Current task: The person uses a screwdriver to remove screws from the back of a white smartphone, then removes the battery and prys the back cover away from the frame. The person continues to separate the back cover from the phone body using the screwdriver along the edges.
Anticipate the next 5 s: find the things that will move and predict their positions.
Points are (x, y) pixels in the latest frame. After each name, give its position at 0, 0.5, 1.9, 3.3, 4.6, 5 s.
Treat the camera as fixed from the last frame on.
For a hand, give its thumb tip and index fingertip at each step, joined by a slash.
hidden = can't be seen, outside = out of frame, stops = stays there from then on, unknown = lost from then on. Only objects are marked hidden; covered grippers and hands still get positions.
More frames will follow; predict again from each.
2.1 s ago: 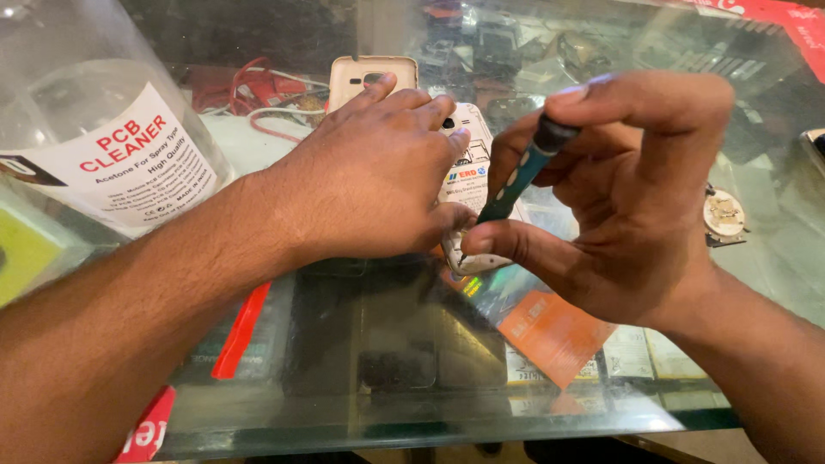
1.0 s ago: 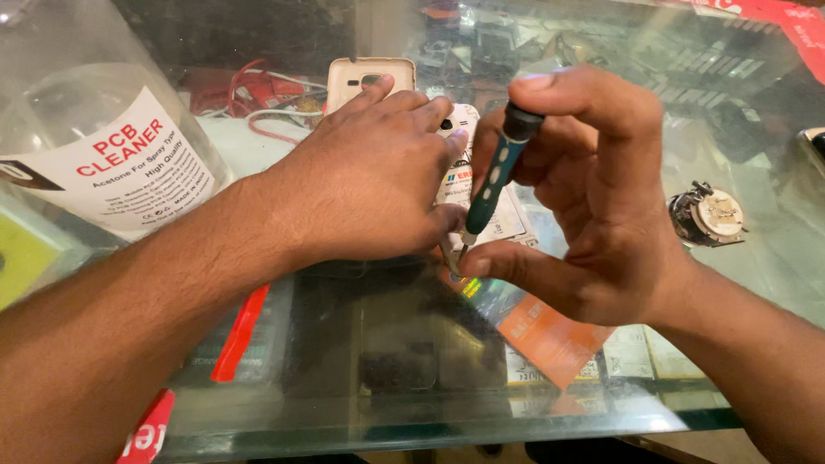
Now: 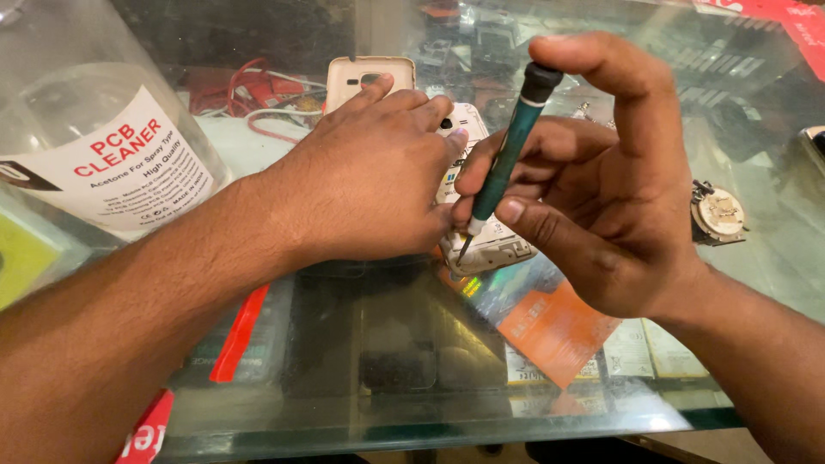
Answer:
teal precision screwdriver with black cap: (505, 160) (506, 168) (523, 162) (803, 270) (817, 280) (819, 278)
left hand: (450, 216)/(446, 146) (449, 219)/(453, 135) (448, 220)/(452, 135) (379, 218)/(385, 130) (386, 220)/(393, 130) (387, 220)/(394, 131)
right hand: (504, 203)/(560, 45) (501, 212)/(552, 69) (517, 198)/(587, 48) outside outside outside

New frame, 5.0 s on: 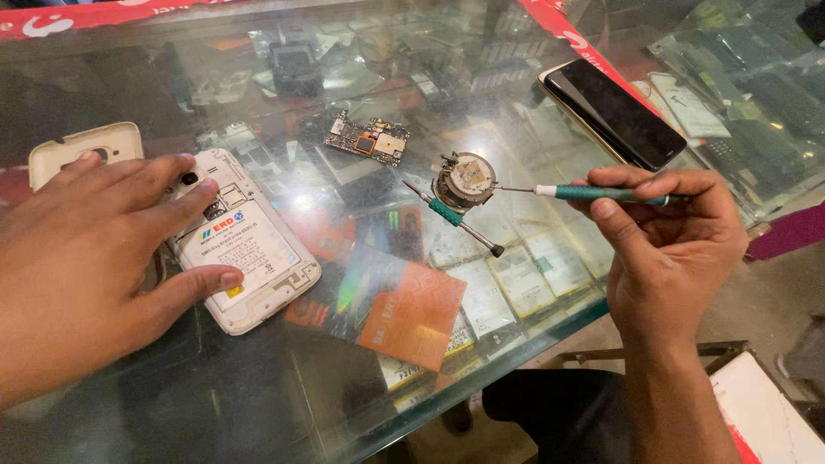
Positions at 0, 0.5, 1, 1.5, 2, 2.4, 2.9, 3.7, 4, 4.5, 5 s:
teal precision screwdriver with black cap: (593, 192) (585, 198) (565, 199) (543, 195) (552, 181) (579, 193) (629, 202) (327, 151) (342, 167) (348, 161) (343, 155)
white smartphone body: (239, 240) (239, 240) (239, 240) (239, 240) (239, 240) (239, 240) (240, 240) (271, 301) (282, 300) (268, 272) (268, 265)
white ERD phone battery: (244, 255) (244, 255) (244, 255) (244, 255) (244, 255) (244, 255) (247, 255) (284, 319) (292, 317) (287, 307) (288, 291)
beige phone back cover: (86, 152) (86, 152) (86, 152) (86, 152) (86, 152) (86, 152) (86, 152) (86, 152) (86, 152) (112, 178) (122, 169)
left hand: (225, 277)/(199, 184) (229, 270)/(202, 183) (225, 269)/(202, 180) (216, 258)/(202, 176) (226, 258)/(203, 179) (217, 267)/(197, 182) (244, 266)/(217, 176) (305, 347)/(279, 192) (317, 372)/(277, 188) (318, 315)/(276, 139) (278, 301)/(270, 138)
right hand: (604, 201)/(644, 190) (596, 214)/(633, 212) (585, 210)/(610, 225) (564, 205)/(583, 223) (567, 194)/(596, 202) (591, 202)/(629, 207) (646, 190)/(657, 186) (332, 170)/(307, 96) (308, 219)/(349, 202) (324, 221)/(312, 189) (322, 196)/(314, 179)

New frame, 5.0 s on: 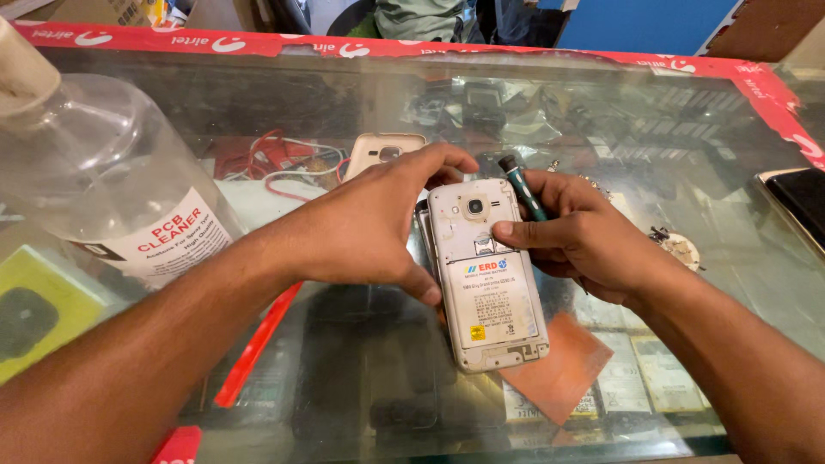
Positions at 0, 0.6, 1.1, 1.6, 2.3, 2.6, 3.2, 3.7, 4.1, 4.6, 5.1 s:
teal precision screwdriver with black cap: (526, 196) (524, 196) (548, 200) (659, 179) (717, 202) (706, 228) (691, 204) (692, 222) outside outside outside
white smartphone body: (487, 275) (492, 275) (487, 247) (478, 254) (474, 265) (476, 265) (474, 260) (471, 273) outside outside outside
white ERD phone battery: (492, 300) (499, 300) (486, 286) (474, 291) (461, 304) (462, 302) (465, 303) (475, 316) hidden hidden hidden
beige phone back cover: (383, 165) (367, 178) (364, 190) (362, 201) stops
left hand: (440, 302)/(480, 167) (430, 264)/(456, 181) (470, 218)/(467, 150) (489, 221)/(527, 165) (392, 192)/(532, 217) (392, 188)/(541, 229) (410, 163)/(541, 220) (404, 158)/(492, 215) outside/(535, 376) outside/(490, 436) outside/(485, 440)
right hand: (497, 225)/(488, 208) (492, 228)/(488, 210) (500, 219)/(496, 181) (659, 145)/(606, 177) (647, 218)/(626, 191) (611, 231)/(613, 220) (619, 210)/(619, 199) (658, 145)/(626, 135) outside outside outside

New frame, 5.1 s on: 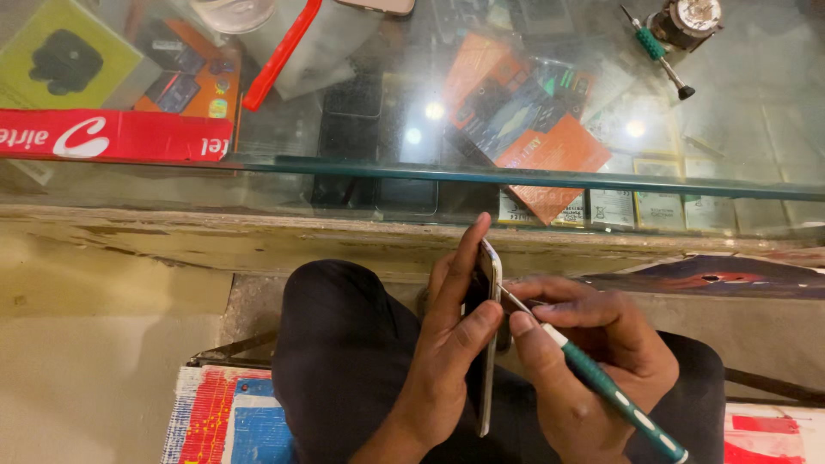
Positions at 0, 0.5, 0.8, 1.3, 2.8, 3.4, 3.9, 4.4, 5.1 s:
teal precision screwdriver with black cap: (593, 376) (576, 367) (642, 391) (589, 402) (556, 297) (529, 265) (626, 193) (626, 216) (596, 244)
white smartphone body: (489, 335) (488, 361) (475, 354) (466, 301) (498, 151) (490, 133) (487, 117) (495, 119) (491, 112)
white ERD phone battery: hidden hidden (481, 383) (470, 331) (515, 166) (506, 136) (497, 130) (505, 129) (506, 116)
left hand: (490, 311)/(478, 221) (517, 353)/(488, 253) (444, 309)/(485, 240) (418, 256)/(462, 237) (490, 220)/(489, 146) (502, 203)/(515, 90) (490, 204)/(496, 101) (505, 204)/(503, 114) (513, 155)/(507, 100)
right hand: (524, 323)/(547, 317) (525, 291)/(546, 303) (626, 331)/(602, 317) (510, 370)/(509, 316) (509, 226)/(533, 185) (504, 203)/(526, 166) (547, 177)/(557, 169) (548, 188)/(570, 182) (545, 184)/(570, 190)

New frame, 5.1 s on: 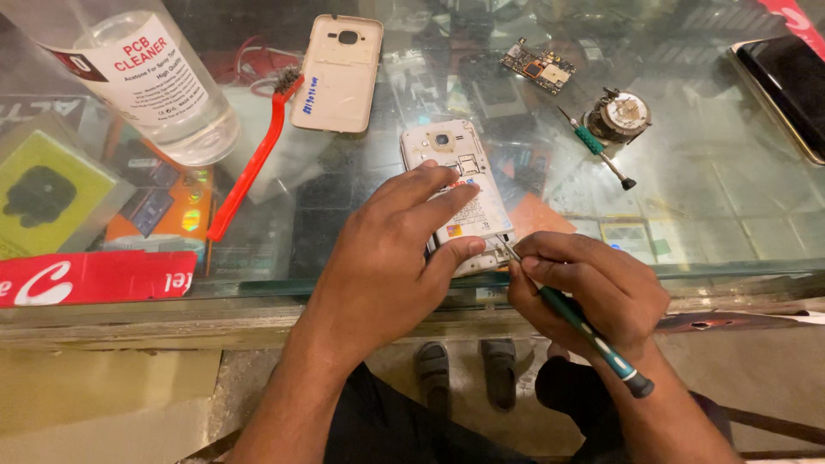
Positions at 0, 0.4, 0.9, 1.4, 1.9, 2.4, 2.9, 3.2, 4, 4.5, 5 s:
teal precision screwdriver with black cap: (574, 320) (613, 319) (622, 281) (603, 262) (576, 273) (646, 275) (553, 367) (548, 362) (540, 356) (537, 356) (538, 363)
white ERD phone battery: (467, 213) (397, 141) (327, 204) (321, 197) stops
left hand: (480, 241)/(469, 189) (354, 147)/(367, 132) (337, 245)/(332, 218) (475, 288)/(463, 255) (457, 273)/(458, 246) (443, 281)/(454, 241) (453, 282)/(459, 242) (451, 293)/(458, 240) (463, 291)/(462, 244) stops
right hand: (517, 260)/(540, 267) (547, 251)/(533, 249) (546, 234)/(542, 222) (543, 220)/(536, 194) (509, 244)/(506, 218) (568, 225)/(541, 202) (503, 324)/(513, 303) (520, 336)/(530, 310) (520, 328)/(535, 316) (512, 332)/(527, 318) (506, 376)/(517, 319)

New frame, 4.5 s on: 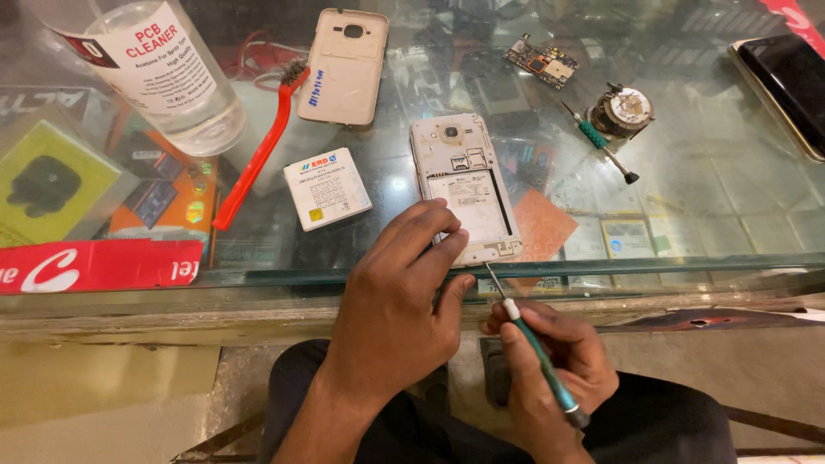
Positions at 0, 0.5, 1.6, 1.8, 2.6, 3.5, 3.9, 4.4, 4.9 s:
teal precision screwdriver with black cap: (538, 351) (539, 357) (522, 344) (524, 332) (519, 324) (510, 319) (508, 317) (575, 329) (534, 239)
left hand: (466, 282)/(464, 241) (464, 283)/(463, 242) (462, 280)/(463, 236) (461, 278)/(462, 234) (462, 283)/(461, 221) (458, 281)/(459, 215) (458, 278)/(464, 219) (440, 280)/(439, 258) (449, 268)/(442, 238)
right hand: (513, 327)/(528, 313) (508, 370)/(518, 313) (525, 417)/(533, 324) (528, 352)/(527, 295) (522, 335)/(519, 309) (518, 327)/(506, 300) (516, 323)/(501, 297) (581, 346)/(574, 307) (503, 244)/(509, 197)

